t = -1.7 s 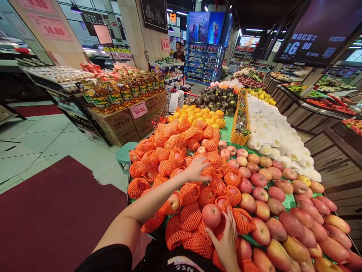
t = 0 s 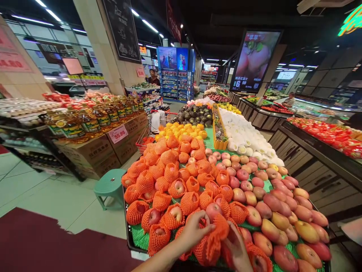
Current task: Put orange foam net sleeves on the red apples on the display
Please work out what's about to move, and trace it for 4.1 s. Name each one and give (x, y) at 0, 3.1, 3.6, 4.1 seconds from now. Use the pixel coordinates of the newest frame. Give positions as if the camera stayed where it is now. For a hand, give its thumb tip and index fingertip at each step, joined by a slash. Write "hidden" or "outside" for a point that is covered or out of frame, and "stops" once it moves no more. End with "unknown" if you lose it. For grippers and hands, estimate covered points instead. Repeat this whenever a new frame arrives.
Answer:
red apple: (213, 212) (218, 220) (216, 219) (213, 217)
orange foam net sleeve: (214, 241) (219, 223) (218, 217) (217, 220)
left hand: (217, 228)/(209, 228) (209, 207)/(209, 213) (206, 205)/(204, 213) (209, 237)/(208, 203)

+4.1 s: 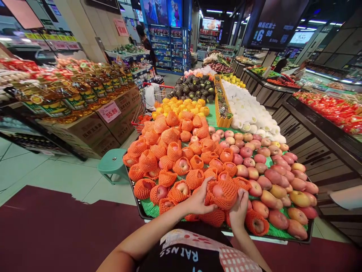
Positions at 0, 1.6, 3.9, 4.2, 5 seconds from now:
orange foam net sleeve: (225, 194) (205, 130) (211, 133) stops
red apple: hidden hidden (197, 131) (200, 132) (221, 196)
left hand: (218, 210)/(216, 180) (210, 135)/(201, 128) (201, 144)/(196, 134) (203, 138)/(197, 130) (231, 205)/(233, 190)
right hand: (239, 191)/(235, 194) (232, 190)/(235, 189) unknown

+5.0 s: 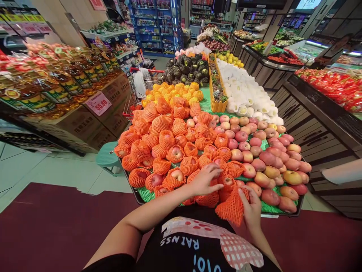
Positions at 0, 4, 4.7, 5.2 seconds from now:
red apple: (214, 180) (224, 136) hidden hidden
orange foam net sleeve: (232, 206) (224, 136) (197, 121) hidden
left hand: (223, 187)/(225, 173) (204, 156)/(203, 139) (207, 161)/(199, 147) (211, 151)/(201, 144)
right hand: (239, 189)/(239, 188) (224, 131)/(223, 131) (189, 124)/(187, 114) unknown

